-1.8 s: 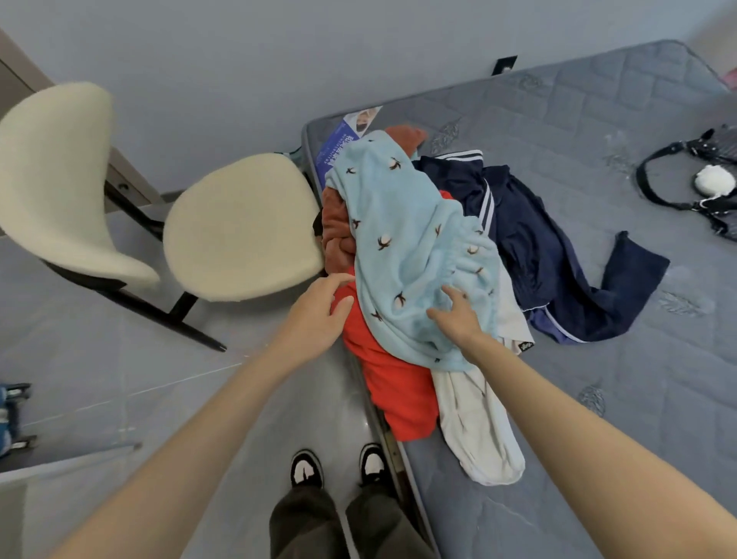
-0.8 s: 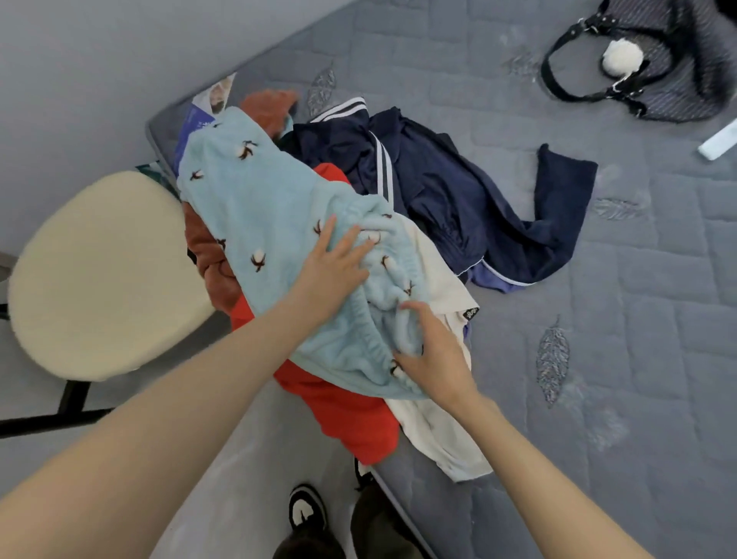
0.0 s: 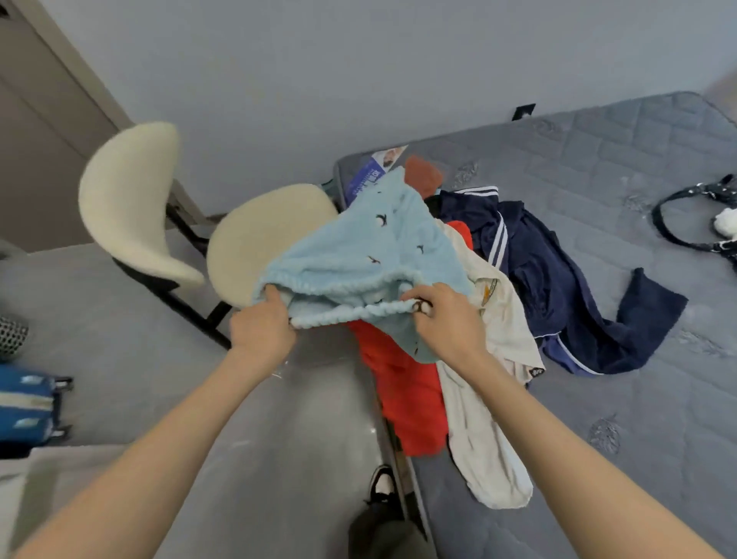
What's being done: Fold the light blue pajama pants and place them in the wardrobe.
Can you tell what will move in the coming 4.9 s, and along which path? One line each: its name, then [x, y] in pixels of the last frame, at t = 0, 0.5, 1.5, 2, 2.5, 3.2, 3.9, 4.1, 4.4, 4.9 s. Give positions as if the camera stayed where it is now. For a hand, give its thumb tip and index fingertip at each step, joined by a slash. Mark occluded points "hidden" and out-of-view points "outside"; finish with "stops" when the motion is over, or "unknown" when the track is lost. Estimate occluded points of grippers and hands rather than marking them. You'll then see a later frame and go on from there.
light blue pajama pants: [368, 263] [161, 455] hidden hidden hidden hidden hidden hidden hidden hidden
left hand: [288, 314]/[267, 275] [88, 529]/[10, 478] unknown
right hand: [420, 305]/[399, 294] [201, 423]/[160, 415] unknown

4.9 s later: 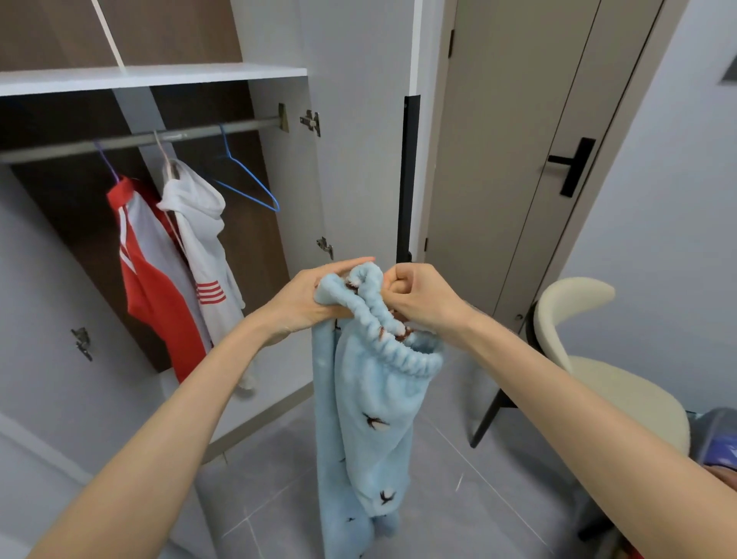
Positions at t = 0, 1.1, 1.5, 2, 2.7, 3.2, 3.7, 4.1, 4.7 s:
light blue pajama pants: [368, 403] [353, 369] [356, 390] [370, 398] [479, 376] [623, 382] [689, 347] [682, 321] [645, 361]
left hand: [371, 303]/[372, 292] [359, 269]/[359, 256] [365, 290]/[353, 283] [380, 295]/[363, 287] [474, 283]/[475, 286] [611, 265]/[611, 273] [666, 264]/[663, 268] [678, 257]/[677, 257] [639, 321]/[647, 322]
right hand: [373, 292]/[382, 294] [394, 333]/[387, 297] [392, 355]/[394, 331] [415, 363]/[425, 349] [579, 324]/[584, 311] outside/[731, 321] outside outside [696, 368]/[693, 358]

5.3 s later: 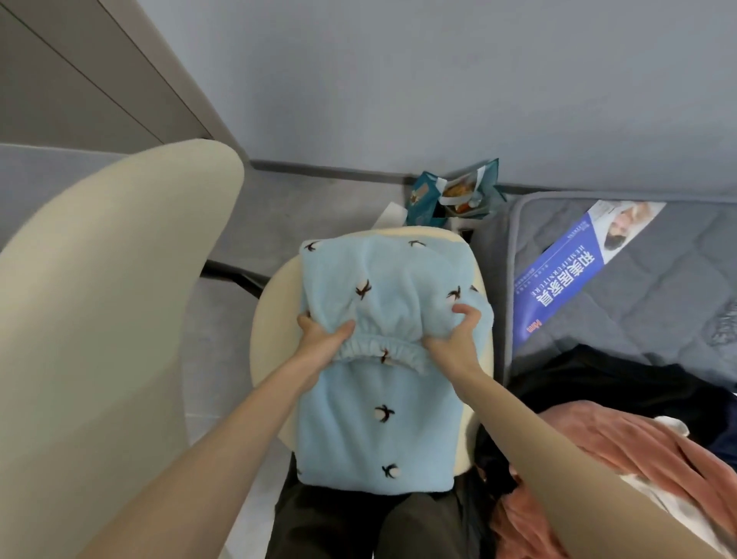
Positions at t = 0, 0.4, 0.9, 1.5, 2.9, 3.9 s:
light blue pajama pants: [386, 363] [388, 356] [385, 353] [387, 361] [394, 350] [393, 363]
left hand: [353, 319]/[316, 311] [357, 283]/[337, 236] [367, 288]/[346, 242] [345, 296]/[344, 266] [386, 290]/[389, 245] [368, 312]/[369, 262]
right hand: [426, 339]/[450, 313] [437, 307]/[433, 260] [414, 302]/[401, 253] [446, 293]/[443, 274] [421, 291]/[420, 252] [428, 320]/[429, 272]

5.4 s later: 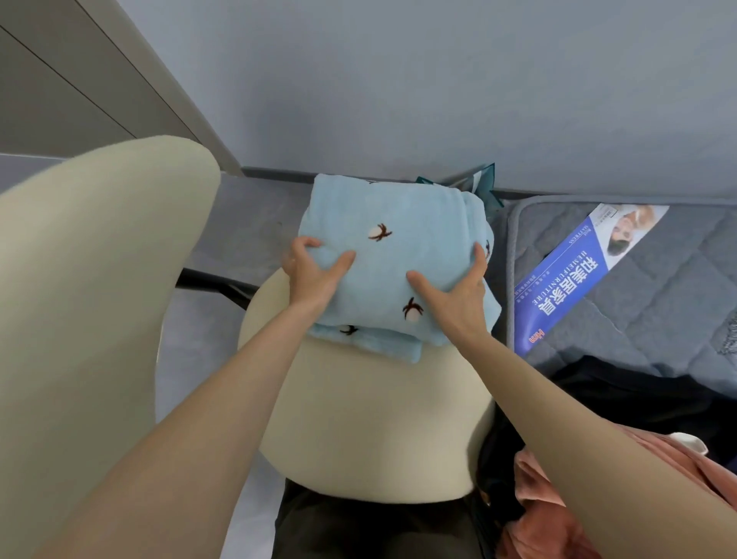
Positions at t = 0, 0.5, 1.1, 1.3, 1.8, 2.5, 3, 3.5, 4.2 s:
light blue pajama pants: [394, 263] [381, 326] [379, 327] [378, 335] [393, 456] hidden hidden hidden hidden
left hand: [353, 254]/[326, 248] [344, 345]/[295, 333] [353, 316]/[295, 299] [347, 320]/[294, 304] [333, 467]/[246, 373] unknown
right hand: [408, 274]/[474, 243] [413, 347]/[456, 300] [400, 322]/[448, 276] [401, 328]/[444, 282] [455, 504]/[530, 407] unknown

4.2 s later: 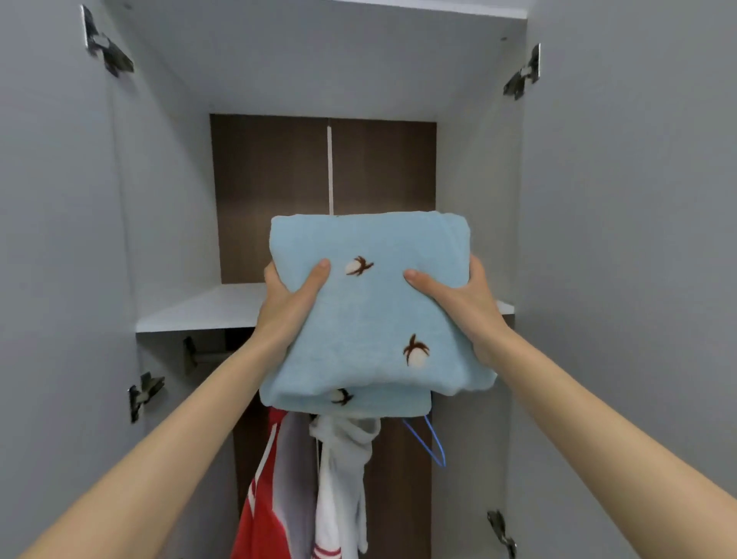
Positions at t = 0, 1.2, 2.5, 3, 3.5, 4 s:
light blue pajama pants: [373, 311] [244, 283] [236, 277] [236, 277] [236, 277] hidden
left hand: [327, 260]/[291, 254] [214, 245]/[212, 234] [261, 290]/[259, 270] [275, 350]/[276, 324] outside/[405, 521] unknown
right hand: [408, 271]/[443, 246] [258, 254]/[254, 249] [329, 285]/[322, 275] [340, 353]/[335, 339] outside unknown

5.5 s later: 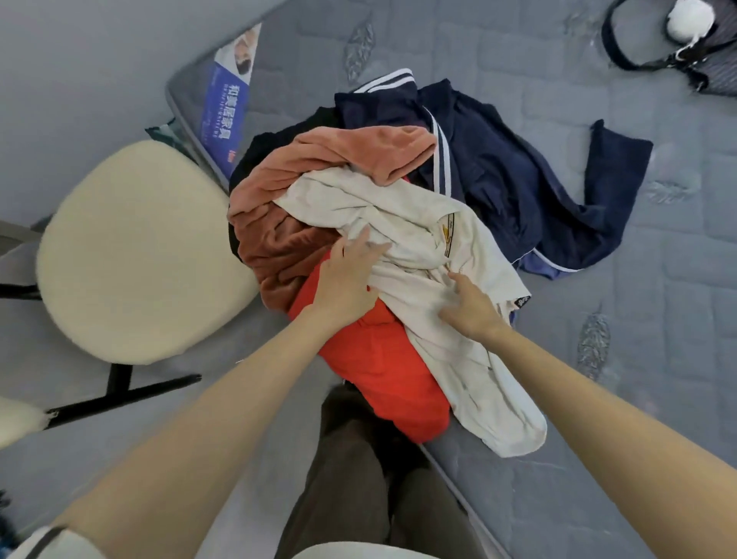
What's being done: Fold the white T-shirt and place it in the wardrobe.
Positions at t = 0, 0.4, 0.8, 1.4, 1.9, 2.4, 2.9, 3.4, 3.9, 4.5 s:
white T-shirt: [426, 282] [433, 271] [447, 317] [520, 545] outside outside hidden outside [521, 392] [541, 442]
left hand: [370, 285]/[386, 240] [389, 262]/[383, 257] [384, 331]/[366, 315] [411, 539]/[391, 523] outside outside/[361, 542] unknown
right hand: [443, 313]/[448, 276] [475, 295]/[468, 293] [454, 327]/[466, 332] [576, 526]/[553, 522] outside [631, 518]/[597, 480] unknown

